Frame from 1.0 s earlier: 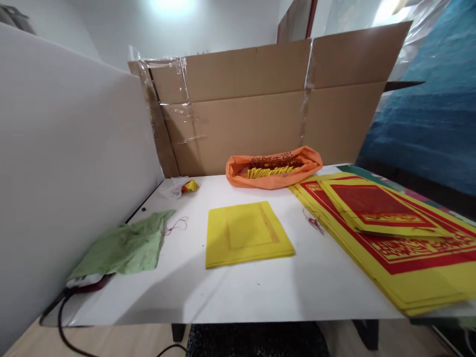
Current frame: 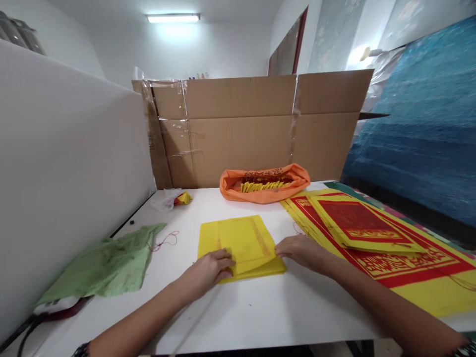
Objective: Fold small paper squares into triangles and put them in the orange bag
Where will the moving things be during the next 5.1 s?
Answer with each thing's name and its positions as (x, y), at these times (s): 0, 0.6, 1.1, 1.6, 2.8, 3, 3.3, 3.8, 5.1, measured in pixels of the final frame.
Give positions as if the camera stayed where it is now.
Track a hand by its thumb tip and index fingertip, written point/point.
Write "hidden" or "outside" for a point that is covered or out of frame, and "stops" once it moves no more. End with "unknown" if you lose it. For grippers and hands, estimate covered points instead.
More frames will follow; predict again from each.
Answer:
left hand: (234, 273)/(240, 270) (235, 274)/(238, 274) (229, 258)/(229, 264) (238, 249)/(243, 237) (241, 245)/(243, 234) (241, 246)/(243, 236) (240, 246)/(242, 238) (233, 246)/(236, 232) (211, 260)/(221, 248)
right hand: (282, 253)/(276, 260) (281, 247)/(279, 254) (269, 259)/(267, 248) (253, 228)/(256, 230) (251, 224)/(249, 219) (241, 246)/(236, 235) (237, 260)/(234, 239) (238, 270)/(237, 245) (239, 259)/(223, 259)

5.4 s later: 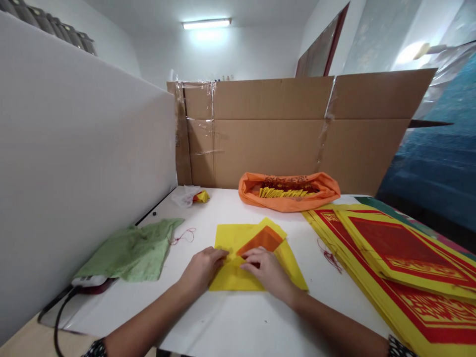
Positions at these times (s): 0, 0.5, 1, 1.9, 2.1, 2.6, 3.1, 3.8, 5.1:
yellow paper square with orange foil center: (254, 247) (253, 244) (254, 245) (259, 249) (261, 245) (246, 237) (250, 251) (257, 250) (260, 253)
left hand: (222, 262)/(229, 259) (221, 255)/(229, 250) (228, 265)/(236, 258) (247, 273)/(251, 253) (241, 262)/(247, 250) (244, 269)/(268, 267) (229, 262)/(246, 255) (228, 246)/(233, 244) (246, 288)/(247, 260)
right hand: (243, 262)/(243, 269) (245, 250)/(242, 246) (245, 249)/(242, 246) (263, 284)/(256, 266) (264, 271)/(262, 268) (262, 241)/(252, 233) (255, 255)/(249, 237) (255, 252)/(249, 243) (259, 305)/(257, 268)

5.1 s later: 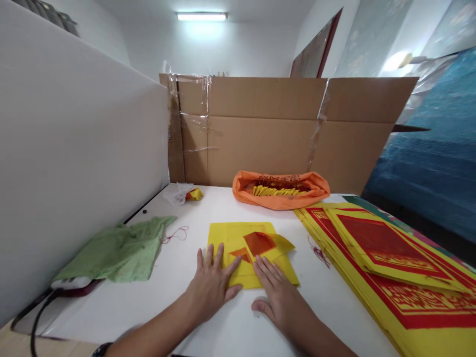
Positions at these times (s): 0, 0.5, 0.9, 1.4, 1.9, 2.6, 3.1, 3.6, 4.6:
yellow paper square with orange foil center: (253, 250) (257, 243) (255, 228) (249, 243) (249, 241) (249, 241) (248, 241) (248, 239) (241, 236)
left hand: (239, 285)/(240, 257) (256, 264)/(255, 237) (244, 236)/(250, 225) (248, 253)/(248, 251) (239, 240)/(249, 236) (240, 240)/(246, 240) (240, 245)/(246, 234) (253, 237)/(253, 229) (239, 236)/(239, 232)
right hand: (252, 301)/(250, 265) (266, 241)/(262, 228) (265, 230)/(261, 231) (260, 242)/(255, 246) (256, 248)/(250, 236) (257, 245)/(251, 236) (249, 274)/(247, 241) (252, 276)/(245, 244) (247, 253)/(236, 250)

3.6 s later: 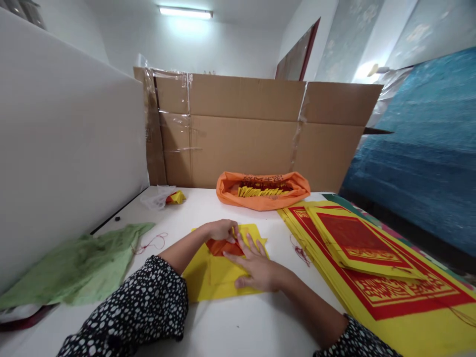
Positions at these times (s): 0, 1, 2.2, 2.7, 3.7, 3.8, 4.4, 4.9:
yellow paper square with orange foil center: (231, 246) (224, 243) (226, 241) (225, 241) (224, 239) (224, 238) (223, 240) (227, 254)
left hand: (236, 243)/(237, 235) (222, 243)/(222, 239) (223, 242)/(217, 243) (224, 243)/(217, 244) (218, 242)/(220, 226) (219, 243)/(219, 225) (217, 233)/(225, 227) (223, 257)/(229, 242)
right hand: (233, 286)/(228, 251) (229, 261)/(218, 259) (212, 284)/(217, 256) (210, 285)/(218, 256) (226, 226)/(227, 219) (222, 228)/(224, 217) (227, 239)/(218, 239) (233, 272)/(222, 273)

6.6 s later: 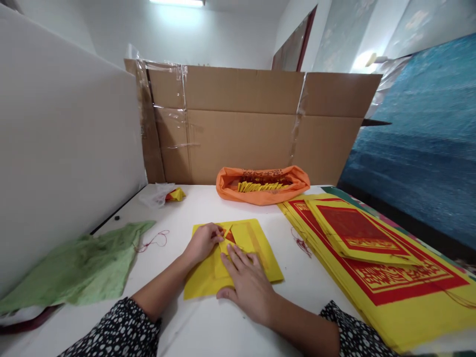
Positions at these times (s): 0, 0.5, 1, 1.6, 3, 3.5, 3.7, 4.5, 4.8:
yellow paper square with orange foil center: (228, 241) (228, 239) (223, 231) (224, 227) (225, 228) (221, 224) (221, 222) (227, 230) (227, 221)
left hand: (223, 238)/(220, 241) (224, 247)/(229, 226) (222, 223)/(221, 223) (215, 219)/(218, 221) (227, 225)/(226, 226) (221, 221)/(215, 224) (220, 220)/(216, 223) (223, 231)/(234, 219) (221, 222)/(217, 205)
right hand: (217, 287)/(221, 254) (222, 285)/(225, 254) (224, 243)/(223, 231) (233, 226)/(242, 238) (232, 233)/(230, 235) (228, 235)/(230, 234) (228, 231)/(233, 233) (233, 225)/(233, 221) (232, 233)/(230, 223)

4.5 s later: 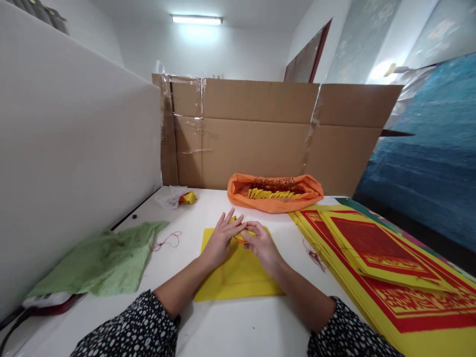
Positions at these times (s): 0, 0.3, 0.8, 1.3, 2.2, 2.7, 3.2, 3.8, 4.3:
yellow paper square with orange foil center: (239, 234) (239, 225) (241, 228) (240, 229) (234, 228) (243, 187) hidden hidden hidden
left hand: (235, 235)/(247, 224) (234, 225)/(230, 208) (239, 228)/(240, 214) (238, 229)/(237, 214) (236, 232)/(234, 215) (228, 232)/(231, 227) (246, 279)/(254, 255) (250, 306)/(265, 270) (248, 300)/(264, 271)
right hand: (245, 229)/(245, 225) (243, 238)/(242, 228) (245, 232)/(251, 242) (244, 234)/(248, 243) (237, 247)/(236, 227) (247, 187)/(242, 188) (240, 191)/(241, 191) (255, 221)/(254, 224) (285, 298)/(274, 273)

